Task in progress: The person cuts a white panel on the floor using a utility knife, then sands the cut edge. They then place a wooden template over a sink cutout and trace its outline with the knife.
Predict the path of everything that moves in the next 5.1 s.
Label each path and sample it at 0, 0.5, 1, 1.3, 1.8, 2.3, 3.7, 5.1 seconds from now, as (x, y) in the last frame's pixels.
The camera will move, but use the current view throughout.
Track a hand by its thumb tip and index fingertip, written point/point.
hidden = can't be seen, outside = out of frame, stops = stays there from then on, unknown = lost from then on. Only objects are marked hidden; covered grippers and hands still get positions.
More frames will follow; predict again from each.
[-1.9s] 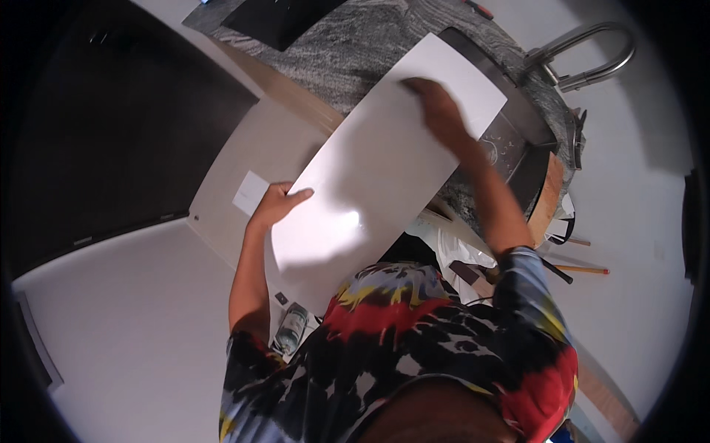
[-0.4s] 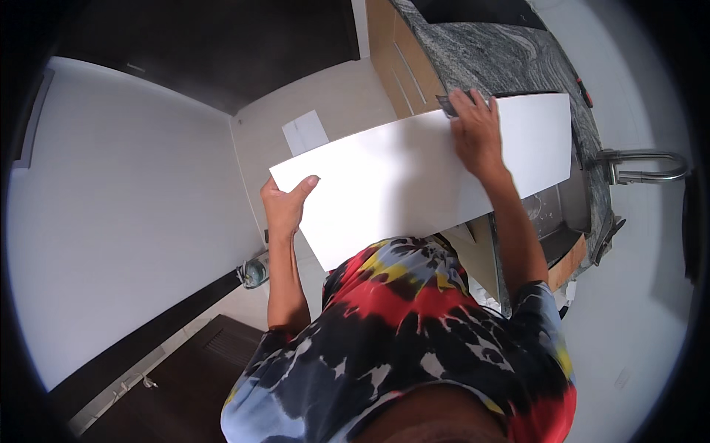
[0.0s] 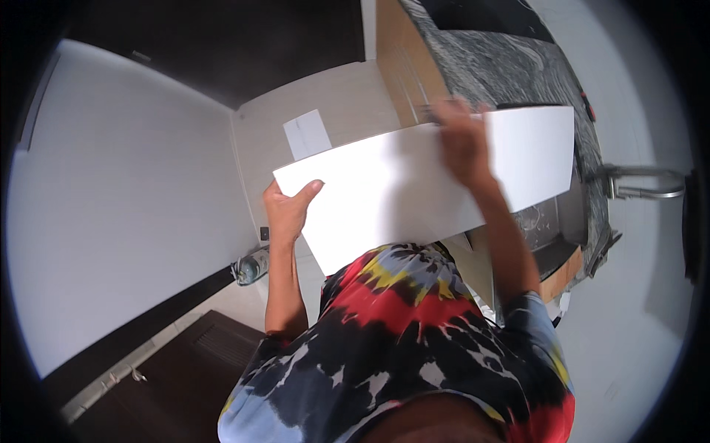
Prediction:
white rectangular panel: (430, 179) (432, 184) (437, 182) (437, 189) (437, 182) (446, 180) (448, 172) (436, 157)
dark sandpaper piece: (433, 112) (438, 125) (368, 137) (418, 135) (313, 168) (339, 166) (565, 110) (540, 209)
left hand: (318, 181)/(309, 171) (324, 179)/(315, 170) (320, 188)/(311, 179) (322, 189)/(313, 179) (318, 195)/(309, 185) (314, 197)/(301, 181) (301, 192)/(291, 182) (312, 214)/(322, 214)
right hand: (418, 137)/(407, 115) (425, 143)/(418, 121) (382, 161)/(373, 138) (413, 151)/(401, 133) (350, 174)/(341, 156) (377, 172)/(362, 154) (551, 118)/(548, 107) (537, 219)/(539, 210)

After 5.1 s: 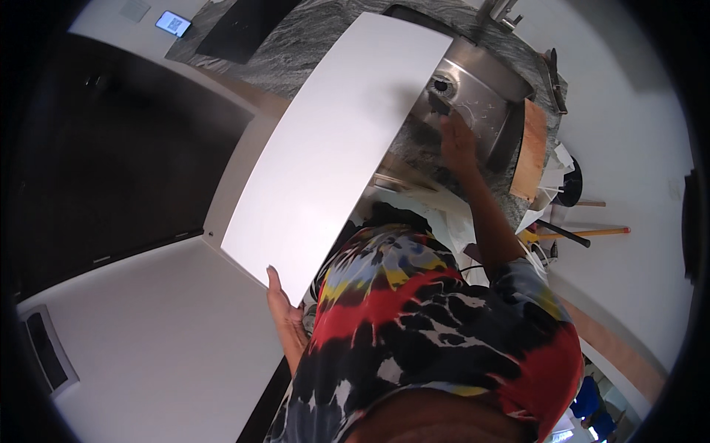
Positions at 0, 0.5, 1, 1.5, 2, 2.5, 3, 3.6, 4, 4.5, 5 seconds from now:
white rectangular panel: (327, 150) (314, 162) (312, 157) (307, 145) (309, 136) (325, 128) (330, 122) (308, 134) (350, 154) (467, 345) (463, 429)
dark sandpaper piece: (439, 104) (332, 216) (351, 113) (341, 80) (296, 189) outside outside outside hidden hidden hidden
left hand: (271, 268)/(285, 261) (260, 273)/(268, 265) (265, 276)/(273, 270) (266, 275)/(274, 269) (265, 275)/(275, 273) (269, 280)/(281, 275) (266, 275)/(278, 271) (229, 255)/(249, 252) (216, 219)/(235, 219) (364, 183)/(364, 183) (506, 287)/(492, 287)
right hand: (442, 116)/(440, 106) (352, 214)/(338, 201) (357, 161)/(342, 139) (351, 141)/(332, 121) (331, 184)/(305, 172) outside (429, 25)/(417, 29) (409, 75)/(394, 67) (381, 198)/(393, 177) (469, 425)/(482, 411) outside

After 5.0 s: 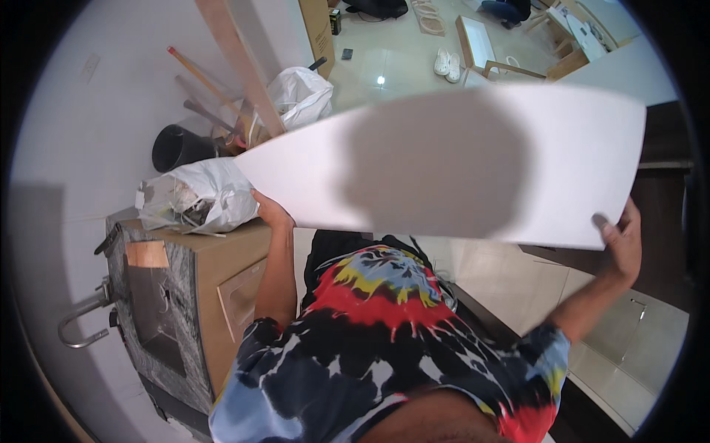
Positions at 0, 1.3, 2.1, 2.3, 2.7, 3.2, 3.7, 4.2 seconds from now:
white rectangular panel: (438, 166) outside outside outside outside outside outside hidden
left hand: (255, 188)/(275, 186) (458, 28)/(460, 31) (369, 66)/(371, 72) (346, 30)/(348, 35) (382, 31)/(384, 34) (418, 18)/(421, 24) (425, 17)/(427, 24) (441, 45)/(441, 52)
right hand: (620, 231)/(611, 191) (489, 29)/(493, 31) outside outside unknown

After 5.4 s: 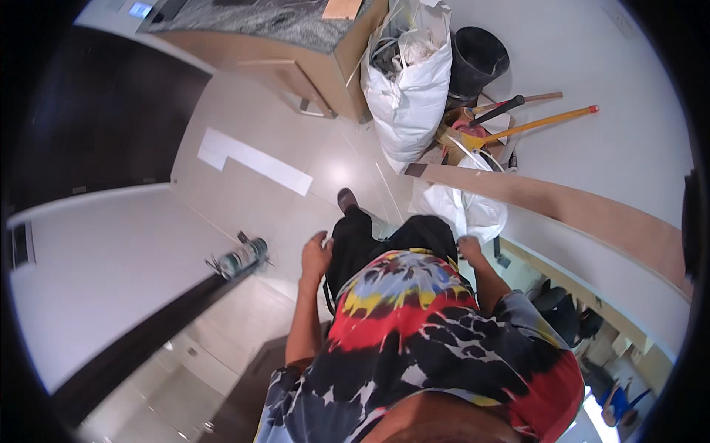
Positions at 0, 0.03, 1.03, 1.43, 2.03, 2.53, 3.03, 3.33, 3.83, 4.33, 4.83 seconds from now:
wooden frame with rounded cutout: (288, 86) (288, 86) (288, 86) (288, 86) (288, 86) (296, 84) (271, 102) (236, 165) (193, 165) (205, 56) outside
yellow and black utility knife: hidden hidden hidden hidden (477, 65) (352, 114) (340, 161) (285, 136) (195, 115) (205, 84) (226, 53)
left hand: (336, 240)/(329, 233) (323, 227)/(317, 219) outside (253, 62)/(252, 60) (246, 98)/(246, 97) (273, 66)/(276, 52) (233, 95)/(231, 92) (171, 185)/(172, 174) (163, 251)/(156, 243) (165, 153)/(161, 151) (188, 42)/(170, 31)
right hand: (458, 240)/(455, 243) (452, 245)/(448, 248) (403, 42)/(402, 38) (388, 51)/(384, 52) (489, 62)/(489, 59) (357, 87)/(358, 93) (331, 135)/(332, 145) (267, 106)/(274, 122) (178, 109)/(183, 104) (188, 90)/(194, 82) (217, 50)/(221, 49)

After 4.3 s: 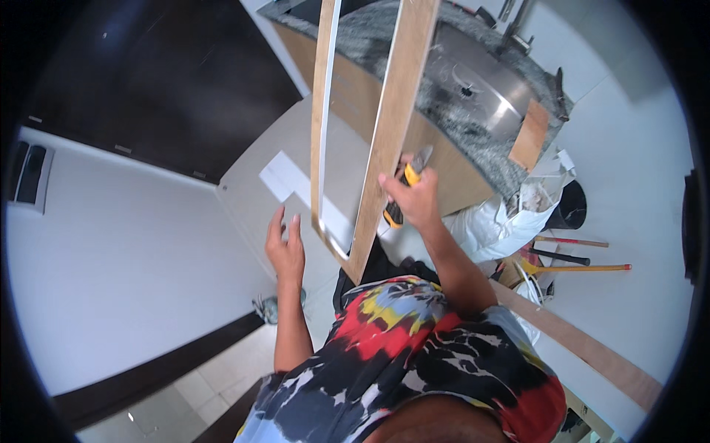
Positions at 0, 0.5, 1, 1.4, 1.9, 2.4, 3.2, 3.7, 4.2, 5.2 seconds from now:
wooden frame with rounded cutout: (357, 111) (430, 49) (448, 53) (451, 56) (451, 80) (457, 107) (454, 108) (442, 86) (445, 85) (461, 91)
yellow and black utility knife: (407, 186) (426, 152) (426, 123) (528, 153) (529, 241) (488, 255) (524, 203) (533, 185) (530, 139) (482, 160)
small plywood offcut: (530, 135) (530, 135) (530, 135) (532, 137) (577, 212) (541, 234) (534, 184) hidden hidden hidden
left hand: (293, 218)/(281, 208) (355, 87)/(346, 59) (396, 59)/(397, 28) (379, 28)/(402, 12) (416, 41)/(441, 38) (449, 71)/(468, 73) (420, 56)/(428, 47) (387, 57)/(391, 50) (392, 57)/(396, 50) (415, 93)/(432, 88)
right hand: (381, 179)/(389, 171) (414, 138)/(416, 139) (426, 104)/(428, 105) (514, 142)/(539, 146) (545, 207)/(549, 237) (519, 233)/(511, 253) (539, 183)/(543, 187) (532, 174)/(542, 170) (524, 136)/(533, 128) (491, 153)/(483, 154)

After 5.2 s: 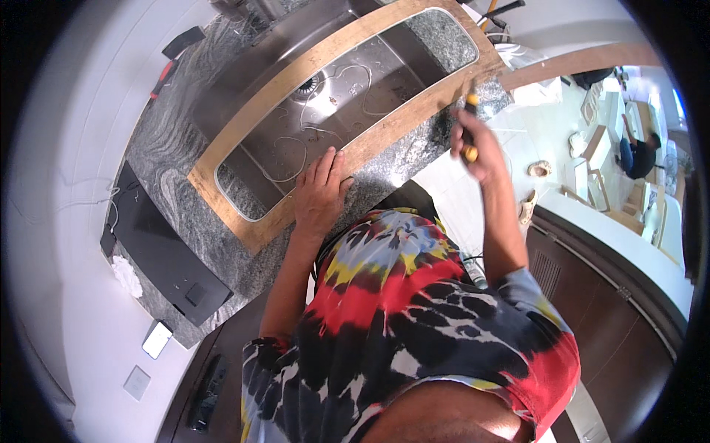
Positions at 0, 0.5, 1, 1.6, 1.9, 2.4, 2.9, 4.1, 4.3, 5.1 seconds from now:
wooden frame with rounded cutout: (344, 111) (364, 93) (363, 95) (352, 111) (350, 108) (347, 115) stops
yellow and black utility knife: (470, 124) (437, 67) (411, 57) (402, 70) (404, 68) (403, 70) (401, 63) (396, 57) (398, 58) (396, 63)
left hand: (349, 181)/(340, 154) (359, 76)/(357, 56) (363, 45)/(382, 29) (389, 43)/(401, 29) (394, 40)/(410, 28) (353, 68)/(342, 37) (352, 67)/(342, 39) (359, 64)/(345, 39) (352, 62)/(344, 37) (359, 65)/(346, 38)
right hand: (467, 110)/(454, 114) (439, 52)/(434, 57) (413, 50)/(409, 60) (406, 58)/(401, 65) (407, 55)/(403, 64) (403, 56)/(402, 68) (402, 49)/(399, 60) (396, 42)/(394, 54) (398, 44)/(394, 56) (392, 51)/(390, 63)

